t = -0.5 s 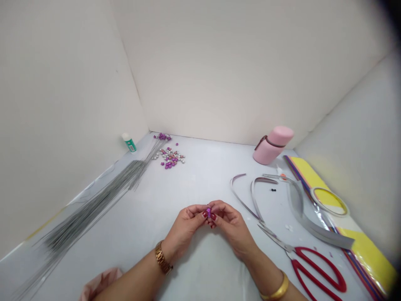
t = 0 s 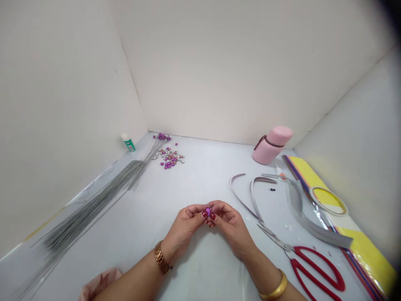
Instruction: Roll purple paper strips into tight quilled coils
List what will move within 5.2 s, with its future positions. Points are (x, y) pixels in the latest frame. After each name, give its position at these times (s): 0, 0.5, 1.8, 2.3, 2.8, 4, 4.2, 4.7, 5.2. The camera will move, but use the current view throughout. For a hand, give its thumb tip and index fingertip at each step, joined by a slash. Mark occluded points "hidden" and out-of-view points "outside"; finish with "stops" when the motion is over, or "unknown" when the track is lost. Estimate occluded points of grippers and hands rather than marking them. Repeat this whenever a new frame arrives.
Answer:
right hand: (212, 214)/(213, 214) (212, 213)/(212, 209) (212, 211)/(213, 211) (211, 211)/(211, 217) (210, 213)/(210, 215) (212, 214)/(211, 219) (212, 216)/(212, 223) (212, 212)/(213, 219) (213, 210)/(214, 220)

